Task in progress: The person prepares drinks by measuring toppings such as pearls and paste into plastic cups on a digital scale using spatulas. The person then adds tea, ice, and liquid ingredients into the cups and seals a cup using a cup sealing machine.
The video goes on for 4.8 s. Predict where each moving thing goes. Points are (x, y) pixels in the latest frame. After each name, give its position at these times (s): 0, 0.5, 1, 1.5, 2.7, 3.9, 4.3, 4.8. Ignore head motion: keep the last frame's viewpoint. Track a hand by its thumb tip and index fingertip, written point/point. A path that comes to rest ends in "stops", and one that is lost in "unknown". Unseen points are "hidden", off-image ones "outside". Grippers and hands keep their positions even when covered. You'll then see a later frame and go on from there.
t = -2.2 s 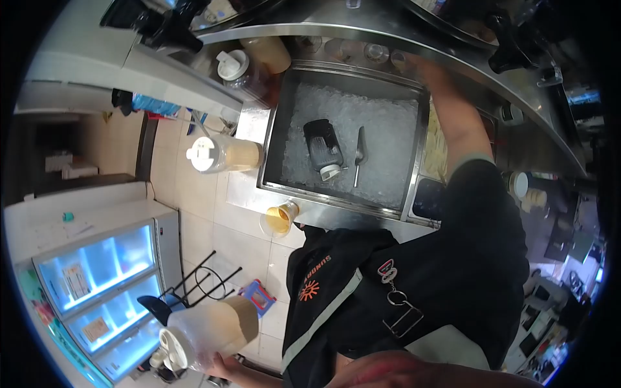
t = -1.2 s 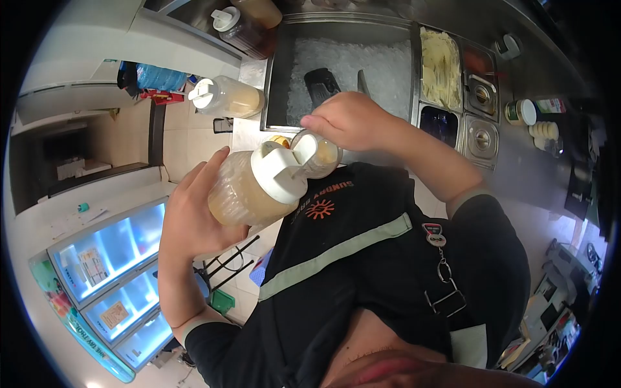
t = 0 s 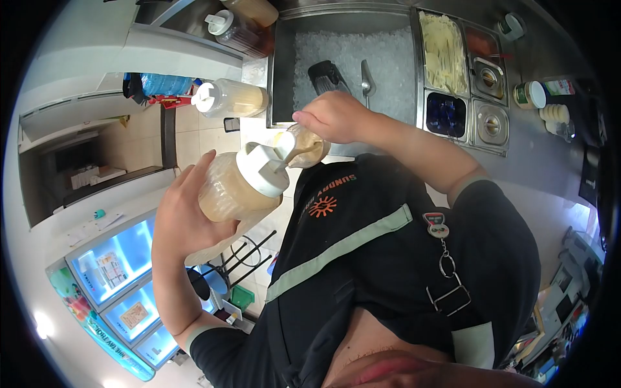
milk tea pitcher with white lid: (243, 181) (240, 181) (239, 178) (239, 179) (220, 144) (215, 137) stops
small clear measuring cup: (308, 145) (306, 145) (304, 143) (286, 148) (278, 150) (366, 8) hidden hidden
plastic drink cup with yellow paste: (285, 143) (285, 143) (285, 143) (285, 143) (285, 143) (239, 148) (134, 161) (136, 148)
left hand: (231, 217)/(214, 153) (228, 217)/(212, 153) (227, 215)/(210, 150) (222, 210)/(206, 162) (214, 154)/(204, 142) (252, 156)/(227, 133) (104, 175)/(114, 146) (106, 168)/(119, 136)
right hand: (299, 117)/(318, 125) (298, 119)/(312, 126) (297, 115)/(315, 123) (282, 118)/(301, 127) (272, 137)/(291, 143) outside outside (354, 78)/(363, 70)

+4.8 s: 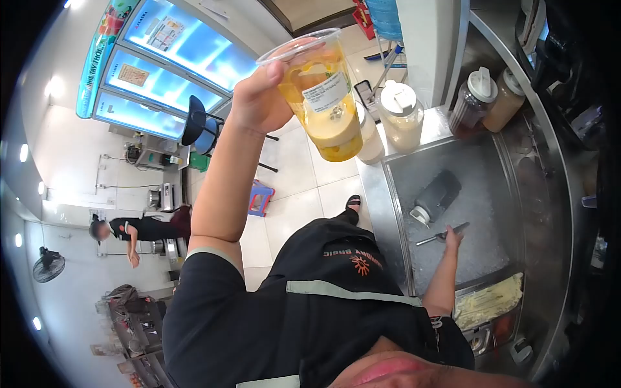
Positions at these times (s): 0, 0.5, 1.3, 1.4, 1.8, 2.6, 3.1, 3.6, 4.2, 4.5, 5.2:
plastic drink cup with yellow paste: (318, 95) (296, 145) (405, 177) (414, 171) (425, 194) (451, 214) (446, 196) (434, 177) outside hidden hidden
metal ice scoop: (443, 234) (435, 247) (472, 243) (472, 248) (465, 274) (478, 276) (479, 281) (479, 263) (451, 242) stops
left hand: (268, 66)/(321, 45) (261, 132)/(292, 85) (400, 192)/(416, 147) (399, 178)/(432, 143) (409, 216)/(443, 182) (435, 231)/(464, 197) (432, 221)/(462, 182) (420, 198)/(454, 159) unknown
right hand: (450, 223)/(459, 227) (429, 255)/(425, 256) (458, 261)/(471, 259) (453, 273)/(469, 269) (456, 316)/(479, 295) (485, 317)/(506, 291) (462, 343)/(500, 318) (445, 319)/(487, 300) (384, 283)/(399, 280) (326, 344)/(330, 343) (307, 373)/(310, 371)

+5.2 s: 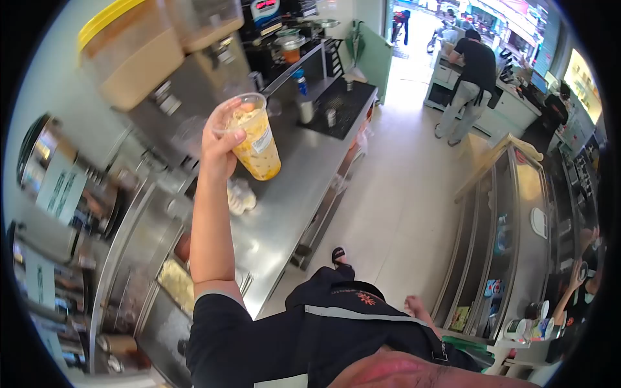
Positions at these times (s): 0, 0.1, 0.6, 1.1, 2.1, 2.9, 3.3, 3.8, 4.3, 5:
plastic drink cup with yellow paste: (251, 138) (276, 101) (321, 28) (271, 198) (200, 288) (200, 288) (200, 288) (214, 266) (227, 246) (203, 252)
clear measuring jug with handle: hidden hidden hidden hidden (87, 306) (88, 314) (89, 314) (129, 290) (248, 226) (233, 229)
left hand: (239, 134)/(241, 100) (269, 94)/(269, 70) (320, 26)/(316, 13) (287, 191)/(249, 197) (61, 323)/(50, 322) (67, 310)/(58, 303) (64, 317)/(51, 311) (206, 302)/(197, 295) (257, 250)/(237, 233) (238, 253)/(216, 245)
right hand: (405, 299)/(403, 297) (413, 299)/(412, 298) (411, 205)/(410, 206) (372, 172)/(366, 176) (88, 299)/(83, 294) (90, 310)/(80, 299) (91, 311)/(82, 299) (139, 286)/(127, 273) (256, 222)/(242, 214) (243, 216)/(226, 217)

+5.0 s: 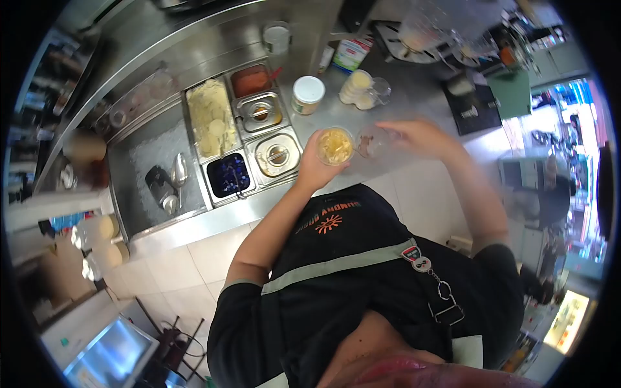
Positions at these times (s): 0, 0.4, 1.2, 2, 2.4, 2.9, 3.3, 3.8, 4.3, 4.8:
plastic drink cup with yellow paste: (335, 146) (191, 232) (392, 216) (562, 102) (549, 74) hidden hidden hidden hidden hidden
clear measuring jug with handle: (374, 143) (188, 122) hidden hidden hidden hidden hidden hidden hidden hidden
plastic cup with pale yellow seeds: hidden hidden hidden hidden hidden (454, 355) (454, 355) (467, 373) (474, 364) (486, 308)
plastic cup with black pearls: hidden hidden hidden hidden hidden (464, 344) (464, 344) (462, 345) (466, 368) (459, 340)
left hand: (348, 163)/(326, 131) (251, 225)/(202, 196) (333, 227)/(311, 170) (570, 100)/(565, 86) (558, 70)/(553, 51) (563, 139)/(565, 127) (528, 253)/(528, 252) (461, 347)/(468, 344) (476, 376)/(463, 378) (463, 365)/(466, 348)
right hand: (397, 145)/(379, 126) (221, 123)/(210, 100) (384, 183)/(381, 172) (438, 276)/(437, 276) (450, 255)/(447, 255) (468, 292)/(464, 293) (459, 349)/(446, 359) (474, 371)/(462, 377) (484, 362)/(464, 374) (503, 305)/(472, 319)

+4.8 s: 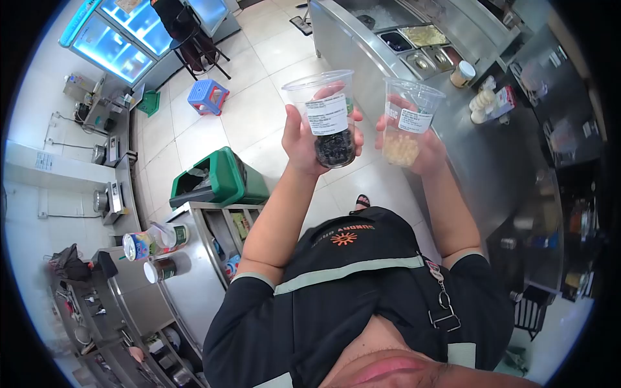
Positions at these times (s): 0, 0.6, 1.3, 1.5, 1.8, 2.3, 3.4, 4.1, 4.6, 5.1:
plastic cup with pale yellow seeds: (408, 122) (216, 200) (179, 297) (191, 273) (197, 275) (196, 276) (198, 275) (197, 273) (197, 274) (196, 280)
plastic cup with black pearls: (327, 119) (189, 262) (211, 316) (210, 315) (210, 315) (210, 315) (210, 315) (210, 315) (210, 315) (210, 321)
white digital scale: (223, 357) (223, 357) (223, 357) (223, 357) (222, 356) (241, 350) (240, 346) stops
left hand: (278, 104)/(341, 83) (168, 298)/(168, 253) (213, 320)/(204, 332) (217, 338)/(209, 354) (225, 348)/(214, 357) (237, 349)/(226, 356) (249, 345)/(234, 345) (270, 343)/(258, 353) (232, 332)/(226, 348) (226, 318)/(216, 330)
right hand: (434, 133)/(388, 98) (221, 206)/(204, 197) (192, 304)/(175, 294) (198, 278)/(181, 271) (200, 279)/(186, 270) (200, 279)/(187, 271) (202, 277)/(187, 271) (206, 278)/(186, 272) (206, 279)/(187, 272) (207, 286)/(188, 278)

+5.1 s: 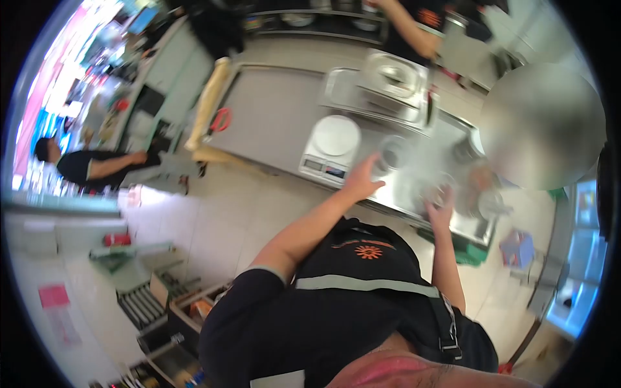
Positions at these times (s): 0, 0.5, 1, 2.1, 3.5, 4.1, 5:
plastic cup with pale yellow seeds: (439, 192) (436, 194) (435, 188) (444, 178) (457, 184) (446, 177) (350, 131)
plastic cup with black pearls: (390, 155) (390, 156) (395, 155) (395, 155) (395, 155) (377, 139) (302, 119)
small square steel lid: (393, 77) (393, 77) (400, 79) (258, 120) stops
left hand: (383, 185)/(377, 155) (383, 177)/(374, 149) (395, 76)/(398, 68) (247, 115)/(257, 113) (369, 166)/(364, 135) (363, 137)/(388, 141) (278, 117)/(318, 119)
right hand: (426, 200)/(446, 184) (430, 201)/(448, 181) (430, 203)/(448, 182) (461, 193)/(466, 186) (449, 198)/(454, 179) (439, 193)/(443, 172) (358, 154)/(372, 134)

